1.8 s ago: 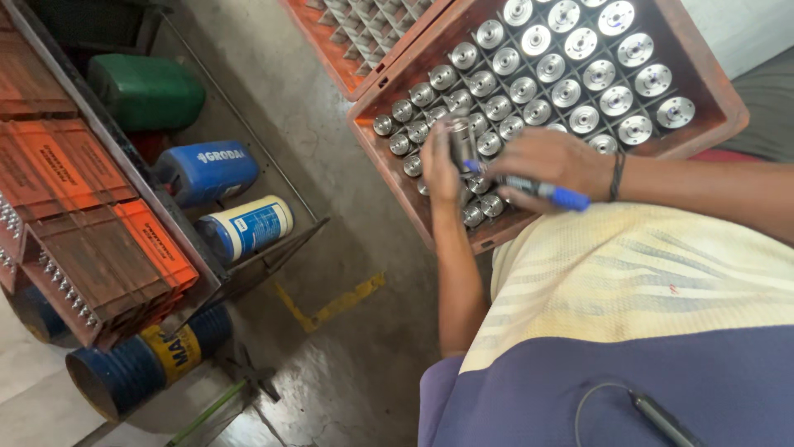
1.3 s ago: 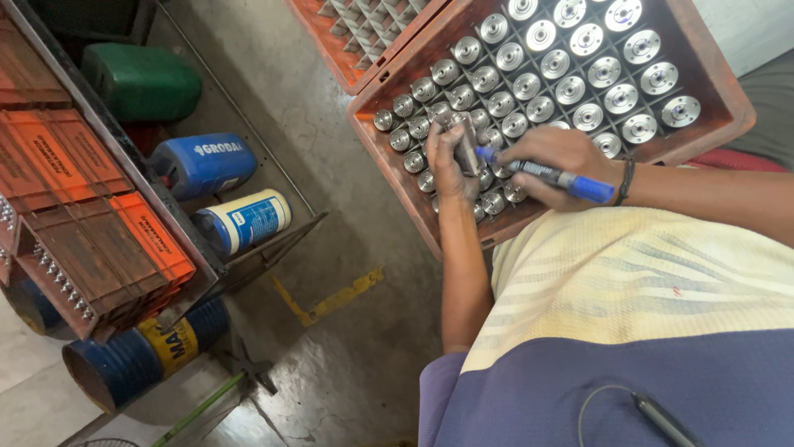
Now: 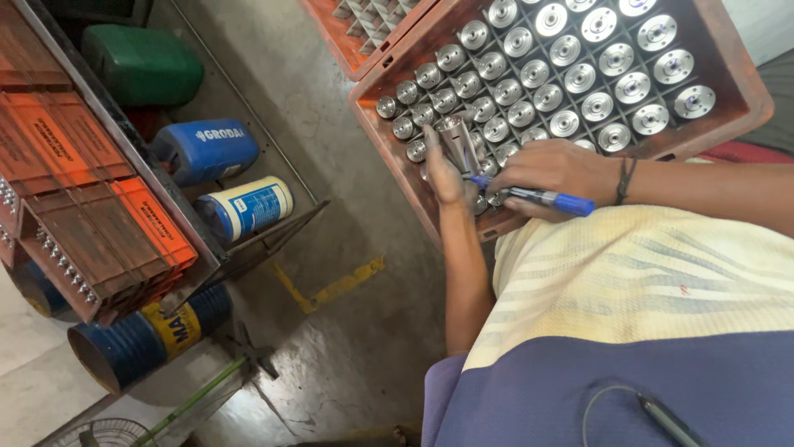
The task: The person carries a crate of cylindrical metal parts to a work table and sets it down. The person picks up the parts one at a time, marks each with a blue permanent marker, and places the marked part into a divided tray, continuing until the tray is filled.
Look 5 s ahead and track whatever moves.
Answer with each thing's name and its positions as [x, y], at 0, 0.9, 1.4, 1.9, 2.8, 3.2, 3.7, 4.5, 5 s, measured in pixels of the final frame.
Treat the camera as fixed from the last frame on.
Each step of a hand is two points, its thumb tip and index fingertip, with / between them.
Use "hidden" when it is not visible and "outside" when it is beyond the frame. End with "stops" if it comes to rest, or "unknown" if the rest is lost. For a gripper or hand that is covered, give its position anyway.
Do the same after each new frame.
blue permanent marker: [531, 195] [543, 164] [523, 195] [540, 179] [592, 123] [553, 159] [543, 178] [546, 167] [541, 170]
cylindrical metal part: [462, 147] [433, 134] stops
cylindrical metal part: [417, 150] [417, 150] [436, 153] [459, 155] [413, 147] stops
cylindrical metal part: [402, 127] [402, 127] [402, 127] [402, 127] [395, 125] [468, 133] [456, 147] [423, 133] [403, 124]
cylindrical metal part: [423, 113] [423, 113] [423, 113] [423, 113] [423, 113] [423, 113] [423, 113] [394, 131] [461, 138]
left hand: [424, 122]/[456, 107] [437, 163]/[401, 146] [405, 140]/[428, 123] [450, 138]/[448, 122] [405, 122]/[380, 111] [430, 106]/[456, 84] [436, 121]/[438, 114] [392, 131]/[390, 105] [447, 108]/[456, 98]
right hand: [511, 190]/[495, 178] [517, 172]/[504, 156] [503, 197]/[487, 183] [509, 195]/[495, 180] [552, 134]/[541, 118] [523, 172]/[506, 159] [516, 180]/[499, 165] [518, 173]/[503, 156] [516, 178]/[501, 164]

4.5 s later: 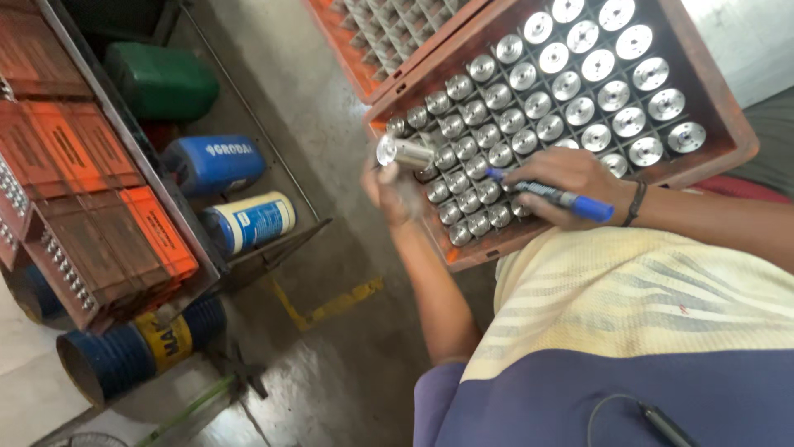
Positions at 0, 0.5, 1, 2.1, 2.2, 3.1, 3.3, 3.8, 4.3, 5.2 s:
blue permanent marker: [551, 194] [546, 196] [547, 187] [543, 187] [542, 200] [549, 177] [550, 185] [548, 192] [551, 185] [770, 134]
cylindrical metal part: [434, 159] [414, 149] stops
cylindrical metal part: [406, 153] [469, 163] [425, 146] [433, 138] stops
cylindrical metal part: [417, 115] [417, 115] [417, 115] [469, 159] [470, 162] [419, 117] stops
cylindrical metal part: [397, 127] [397, 127] [397, 127] [397, 127] [397, 127] [394, 128] [378, 147] [467, 162] [395, 138] [403, 130]
left hand: [404, 152]/[403, 129] [457, 134]/[465, 125] [438, 143]/[415, 131] [449, 130]/[461, 121] [456, 132]/[462, 122] [405, 130]/[380, 123] [367, 141]/[367, 119] [447, 135]/[465, 120] [410, 128]/[404, 125] [558, 153]/[541, 141]
right hand: [524, 198]/[510, 181] [521, 203]/[508, 188] [520, 194]/[510, 177] [517, 199]/[504, 185] [518, 201]/[504, 185] [523, 182]/[511, 165] [521, 193]/[506, 173] [518, 202]/[505, 188] [520, 194]/[509, 178] [724, 116]/[721, 102]

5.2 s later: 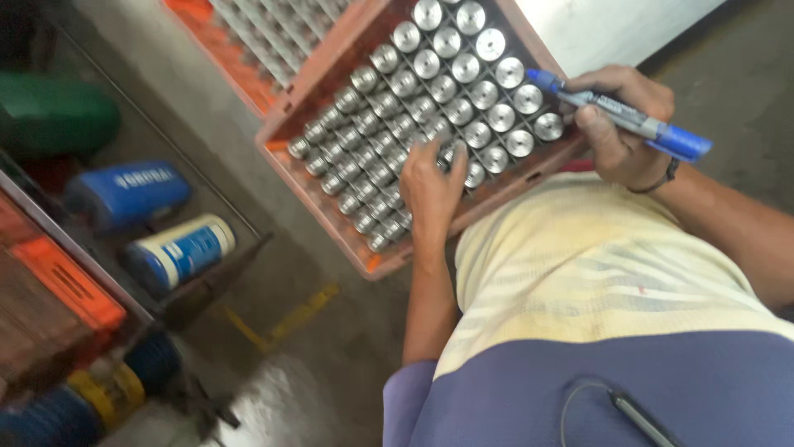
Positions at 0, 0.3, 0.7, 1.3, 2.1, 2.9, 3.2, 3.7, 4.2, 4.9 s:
blue permanent marker: [618, 114] [614, 100] [604, 106] [573, 161] [606, 112] [586, 139] [601, 127] [596, 121] [577, 136] [580, 129]
cylindrical metal part: [484, 94] [484, 94] [448, 112] [483, 123] hidden hidden hidden [502, 72] stops
cylindrical metal part: [510, 72] [510, 72] [510, 72] [510, 72] [494, 89] [505, 97] [500, 95] [528, 54] stops
cylindrical metal part: [465, 68] [465, 68] [465, 68] [465, 68] [465, 68] [465, 68] [465, 68] [441, 93] [488, 103] [468, 59]
left hand: [460, 146]/[444, 136] [483, 125]/[459, 117] [444, 122]/[428, 104] [458, 117]/[453, 103] [490, 108]/[460, 95] [473, 99]/[470, 84] [490, 111]/[469, 98] [435, 107]/[410, 91] [450, 92]/[460, 75] [466, 90]/[440, 75]
right hand: [580, 102]/[578, 88] [575, 100]/[565, 86] [561, 118]/[548, 103] [542, 165]/[531, 151] [564, 120]/[556, 104] [547, 158]/[534, 143] [560, 134]/[551, 120] [555, 135]/[545, 117] [540, 159]/[529, 144] [545, 138]/[535, 121]

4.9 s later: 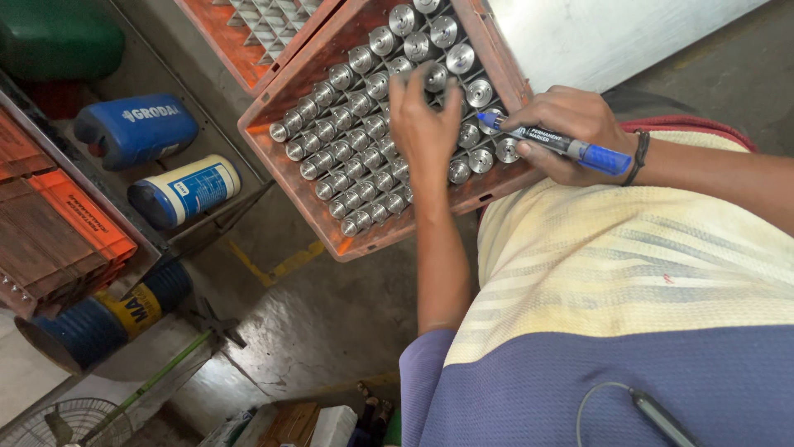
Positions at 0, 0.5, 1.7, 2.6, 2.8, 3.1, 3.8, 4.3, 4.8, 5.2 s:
blue permanent marker: [553, 142] [536, 161] [551, 133] [539, 160] [537, 161] [546, 136] [553, 85] [531, 134] [539, 118] [541, 102]
cylindrical metal part: [460, 58] [437, 95] [465, 47] stops
cylindrical metal part: [418, 46] [418, 46] [418, 46] [452, 106] [452, 101] [420, 53] [426, 35] stops
cylindrical metal part: [443, 31] [443, 31] [443, 31] [443, 31] [443, 31] [443, 31] [402, 33] [453, 85] [443, 65] [448, 15]
left hand: [456, 79]/[432, 59] [407, 74]/[433, 45] [435, 46]/[401, 34] [450, 78]/[451, 60] [435, 76]/[448, 64] [435, 57]/[405, 32] [399, 15]/outside [425, 49]/[452, 39] [448, 37]/[442, 24] [430, 11]/outside
right hand: [520, 145]/[511, 128] [511, 156]/[501, 143] [518, 137]/[511, 120] [511, 154]/[502, 141] [508, 153]/[499, 141] [516, 140]/[506, 122] [523, 93]/[512, 76] [505, 129]/[491, 114] [507, 123]/[496, 109] [510, 109]/[499, 92]

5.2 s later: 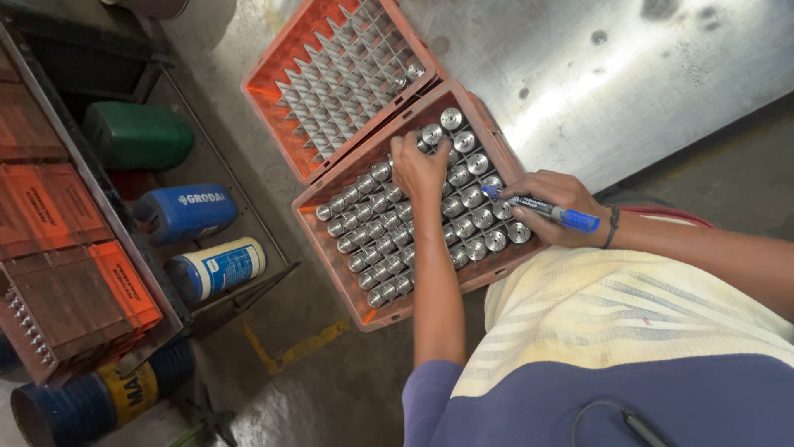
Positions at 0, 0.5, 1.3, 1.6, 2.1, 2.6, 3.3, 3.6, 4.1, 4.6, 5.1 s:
blue permanent marker: [541, 207] [523, 223] [538, 211] [537, 208] [530, 221] [541, 216] [555, 200] [557, 205] [545, 246] [544, 257] [569, 232]
cylindrical metal part: [432, 134] [452, 171] [429, 149] [430, 145] [432, 139] stops
cylindrical metal part: [450, 118] [450, 118] [450, 118] [450, 118] [451, 163] [464, 184] [449, 120] stops
cylindrical metal part: [483, 217] [483, 217] [483, 217] [483, 217] [483, 217] [483, 217] [483, 217] [483, 217] [450, 217] [472, 225] [480, 222]
left hand: [450, 137]/[414, 127] [428, 146]/[450, 138] [443, 148]/[429, 137] [460, 121]/[432, 105] [422, 133]/[453, 121] [464, 155]/[461, 139] [438, 166]/[438, 162] [486, 224]/[466, 218] [427, 206]/[445, 190] [456, 196]/[462, 184] [496, 235]/[477, 218]
right hand: [515, 212]/[506, 198] [503, 224]/[493, 212] [510, 217]/[502, 202] [512, 213]/[503, 199] [507, 220]/[497, 206] [512, 220]/[504, 206] [526, 200]/[520, 186] [528, 205]/[522, 192] [522, 242]/[512, 229] [521, 254]/[511, 240] [538, 232]/[530, 219]

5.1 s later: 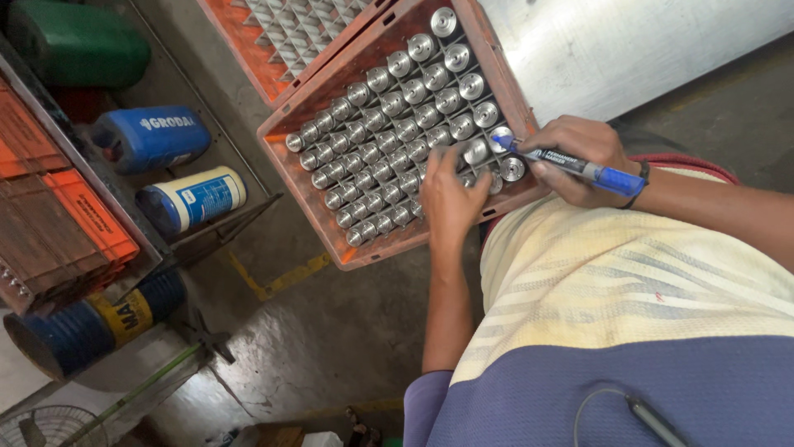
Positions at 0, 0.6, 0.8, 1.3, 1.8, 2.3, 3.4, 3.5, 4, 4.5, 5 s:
blue permanent marker: [569, 164] [547, 185] [546, 199] [569, 177] [568, 171] [542, 203] [569, 189] [546, 211] [550, 200] [622, 120] [529, 117]
cylindrical metal part: [500, 139] [467, 139] [465, 145] [472, 148] [488, 143] stops
cylindrical metal part: [493, 183] [493, 183] [488, 183] [479, 183] [472, 183] [461, 162] hidden hidden hidden [483, 175] hidden
cylindrical metal part: [511, 168] [511, 168] [511, 168] [511, 168] [511, 168] [511, 168] [466, 171] [454, 159] [466, 172] [506, 167] hidden
left hand: [487, 166]/[467, 147] [442, 124]/[465, 105] [442, 121]/[465, 108] [480, 145]/[473, 127] [483, 184]/[463, 165] [436, 135]/[459, 120] [466, 168]/[465, 145] [437, 149]/[453, 125] [456, 141]/[457, 126] [468, 160]/[473, 154] [450, 220]/[443, 214]
right hand: [535, 163]/[528, 148] [517, 189]/[511, 178] [518, 194]/[510, 182] [532, 183]/[526, 171] [531, 173]/[526, 160] [510, 205]/[504, 195] [531, 189]/[526, 174] [519, 203]/[513, 191] [518, 203]/[511, 192] [587, 116]/[580, 103] [505, 123]/[493, 111]

